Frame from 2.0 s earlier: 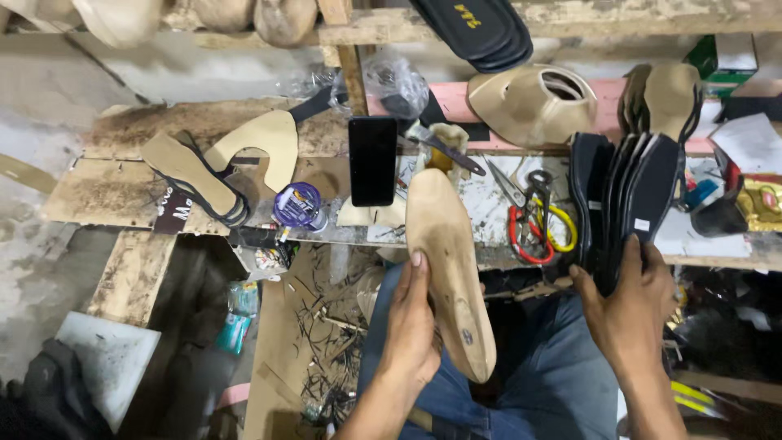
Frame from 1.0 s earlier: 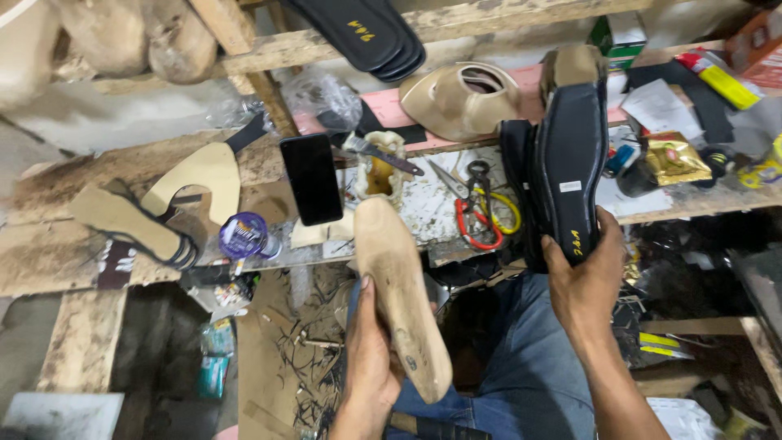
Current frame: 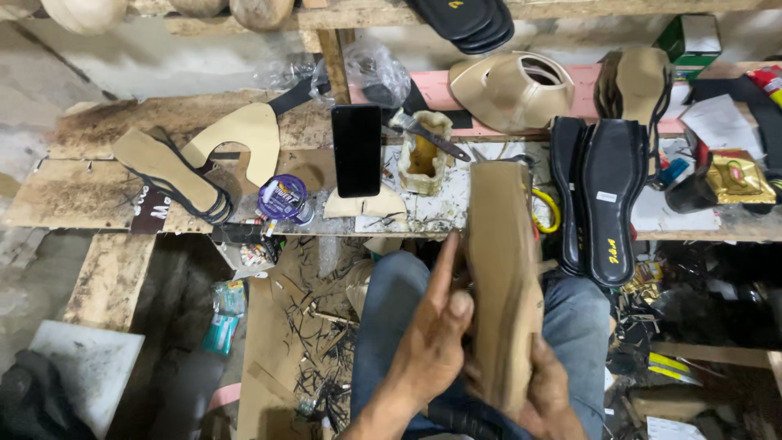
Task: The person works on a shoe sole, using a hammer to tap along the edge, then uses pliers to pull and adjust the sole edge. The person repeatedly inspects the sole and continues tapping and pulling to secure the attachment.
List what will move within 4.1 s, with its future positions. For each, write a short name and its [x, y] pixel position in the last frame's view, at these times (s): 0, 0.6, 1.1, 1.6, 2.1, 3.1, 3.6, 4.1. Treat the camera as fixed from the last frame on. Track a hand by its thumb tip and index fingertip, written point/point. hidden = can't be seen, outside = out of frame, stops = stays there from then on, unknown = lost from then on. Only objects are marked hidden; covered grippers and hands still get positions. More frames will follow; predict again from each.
wooden shoe last: [518, 291] [516, 273] [517, 328] [503, 329] [498, 322] [489, 308] [492, 306] [490, 301]
black insole with tan underside: [499, 284] [513, 263] [518, 334] [502, 337] [494, 330] [490, 323] stops
left hand: [453, 288]/[452, 236] [511, 328]/[484, 249] [455, 347]/[464, 305] [435, 352]/[435, 299] [442, 307]/[426, 293] [440, 301]/[430, 291] [442, 299]/[436, 294] [439, 297]/[430, 292]
right hand: [527, 334]/[483, 313] [545, 326]/[573, 298] [470, 364]/[487, 294] [455, 355]/[461, 308] [450, 350]/[455, 301] [487, 183]/[485, 178] [484, 203]/[489, 193] [489, 129]/[487, 124]

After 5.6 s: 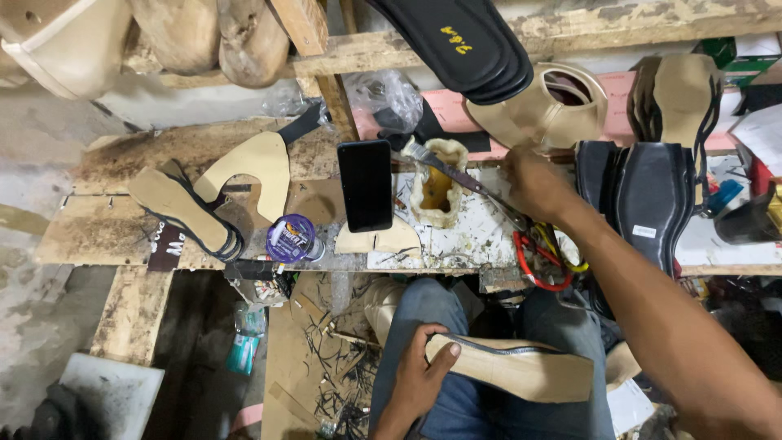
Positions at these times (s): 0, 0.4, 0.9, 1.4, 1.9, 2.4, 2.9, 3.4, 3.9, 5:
wooden shoe last: [510, 348] [511, 347] [511, 345] [507, 351] [517, 365] [512, 355] [513, 350] stops
black insole with tan underside: [510, 369] [511, 369] [511, 368] [509, 371] [519, 388] [512, 377] [513, 373] [512, 370] [514, 370] [518, 365]
left hand: [455, 345]/[444, 337] [457, 343]/[447, 333] [457, 341]/[446, 330] [456, 346]/[446, 334] [467, 360]/[459, 344] [456, 352]/[450, 340] [458, 348]/[453, 336] [458, 347]/[452, 335] stops
right hand: [505, 175]/[505, 170] [537, 177]/[528, 164] [534, 187]/[528, 184] [545, 200]/[544, 185] [533, 349]/[529, 333] [568, 214]/[564, 178] [578, 174]/[573, 158] [593, 192]/[580, 173] [563, 203]/[558, 177] [448, 102]/[444, 96]

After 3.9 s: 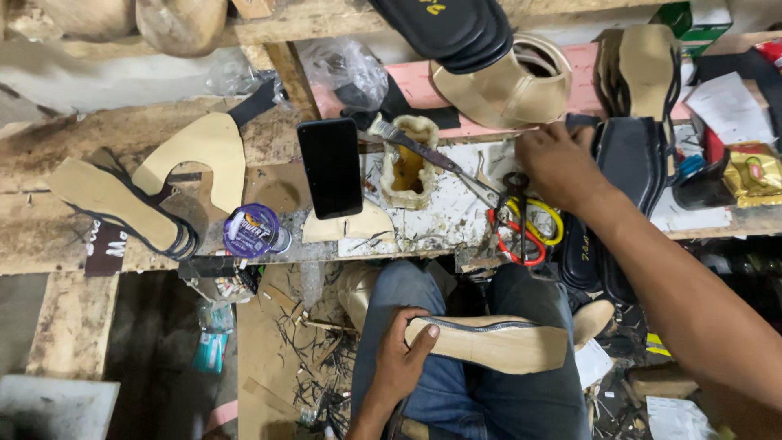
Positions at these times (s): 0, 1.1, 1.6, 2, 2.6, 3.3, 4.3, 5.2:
wooden shoe last: [486, 323] [487, 319] [489, 314] [490, 317] [515, 367] [503, 354] [504, 342] [502, 348]
black insole with tan underside: [486, 345] [490, 339] [491, 334] [491, 338] [515, 375] [505, 362] [504, 364] [502, 370]
left hand: [434, 326]/[427, 316] [433, 320]/[426, 314] [434, 317]/[425, 307] [437, 320]/[428, 309] [454, 394]/[444, 335] [444, 379]/[432, 320] [446, 354]/[438, 336] [450, 370]/[439, 350]
right hand: [527, 177]/[522, 151] [410, 75]/[406, 68] [417, 73]/[416, 73] [527, 186]/[519, 187] [479, 397]/[481, 349] [469, 388]/[467, 345] [525, 373]/[523, 357] [474, 370]/[477, 360]

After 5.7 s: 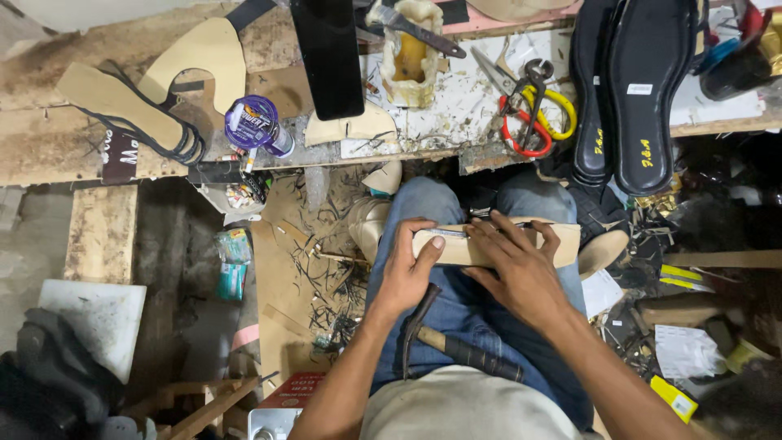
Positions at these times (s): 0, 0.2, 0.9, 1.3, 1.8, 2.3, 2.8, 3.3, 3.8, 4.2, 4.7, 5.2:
wooden shoe last: [495, 232] [496, 232] [509, 239] [510, 242] [505, 242] [506, 241] [503, 240] [502, 241] [503, 242] [500, 249] [468, 232] [428, 243]
black insole with tan underside: [495, 246] [496, 246] [507, 255] [509, 258] [506, 258] [505, 258] [504, 256] [503, 256] [503, 256] [500, 257] hidden hidden
hammer with black-wrapped handle: [455, 347] [455, 347] [452, 353] [482, 331] [500, 283] [521, 291] [498, 287] [505, 278] [494, 275] [455, 362] [450, 353] [450, 353]
left hand: [438, 240]/[430, 225] [443, 245]/[434, 221] [462, 245]/[452, 227] [465, 246]/[453, 227] [462, 248]/[452, 230] [461, 253]/[438, 215] [460, 251]/[435, 210] [444, 239]/[437, 210] [445, 241]/[438, 211] [518, 279]/[537, 232] [467, 205]/[464, 179] [370, 203]/[444, 195]
right hand: [467, 274]/[469, 228] [468, 272]/[471, 229] [447, 359]/[461, 341] [485, 344]/[481, 318] [506, 299]/[504, 263] [527, 312]/[528, 271] [500, 302]/[497, 274] [515, 294]/[509, 259] [502, 291]/[505, 251] [470, 400]/[460, 364] [494, 352]/[500, 292] [458, 367]/[473, 251]

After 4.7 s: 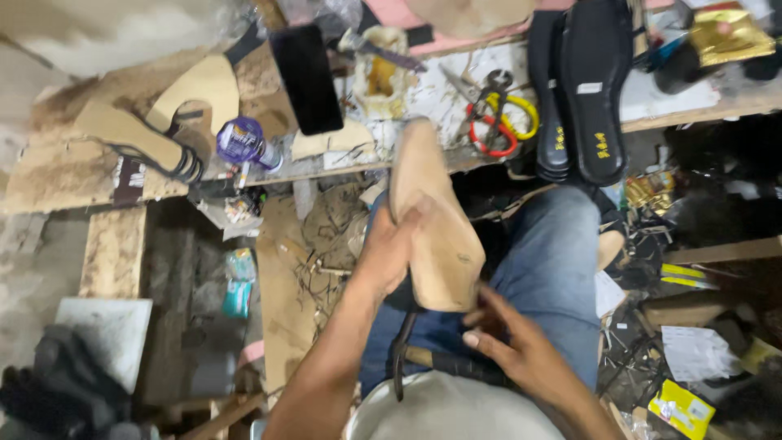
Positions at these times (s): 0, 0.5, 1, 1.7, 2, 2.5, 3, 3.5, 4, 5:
wooden shoe last: [434, 222] [398, 235] [395, 242] [375, 279] stops
red and yellow handled scissors: [494, 115] [494, 115] [494, 115] [482, 105] [483, 105] [484, 115] [485, 111] [485, 110] [489, 113] [487, 90]
dark metal pincer pliers: [496, 101] [496, 101] [496, 101] [496, 101] [496, 101] [496, 101] [485, 81] [490, 75] [489, 72] [500, 68]
left hand: [427, 195]/[430, 175] [345, 203]/[412, 192] [331, 193]/[380, 170] [335, 229]/[377, 220] stops
right hand: [470, 340]/[475, 283] [426, 348]/[443, 242] [423, 320]/[436, 252] [457, 124]/[460, 108] [471, 135]/[459, 119] [482, 78]/[484, 59] [488, 35]/[492, 32] [477, 99]/[477, 87] [458, 89]/[461, 71] [466, 118]/[477, 88]

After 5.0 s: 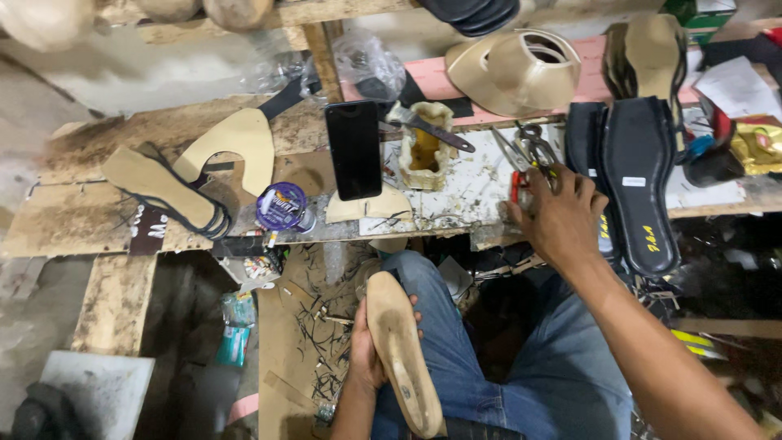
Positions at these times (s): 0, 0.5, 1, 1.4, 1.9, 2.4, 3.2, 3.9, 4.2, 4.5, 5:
wooden shoe last: [402, 353] [401, 352] [402, 351] [404, 350] [403, 353] [403, 353] [485, 298] [504, 317] [512, 307] [508, 308] [503, 310]
black insole with tan underside: hidden hidden hidden hidden hidden hidden [486, 289] [503, 315] [511, 306] [508, 307] [503, 308]
red and yellow handled scissors: [529, 175] [561, 153] [506, 185] [496, 197] [498, 205] stops
dark metal pincer pliers: [539, 152] [548, 139] [526, 162] stops
left hand: [363, 297]/[405, 288] [363, 297]/[406, 288] [365, 296]/[408, 288] [365, 295]/[412, 290] [365, 297]/[408, 287] [363, 296]/[409, 288] [541, 308]/[548, 269] [559, 339]/[542, 281] [565, 336]/[555, 281] [554, 340]/[547, 280] [547, 344]/[545, 281]
right hand: [513, 204]/[526, 177] [585, 138]/[578, 137] [507, 201]/[510, 178] [478, 236]/[484, 202] [539, 139]/[532, 132] [531, 139]/[539, 129] [609, 235]/[601, 229] [579, 304]/[575, 299] [580, 310]/[580, 305] [563, 310]/[570, 304] [553, 313]/[557, 306]

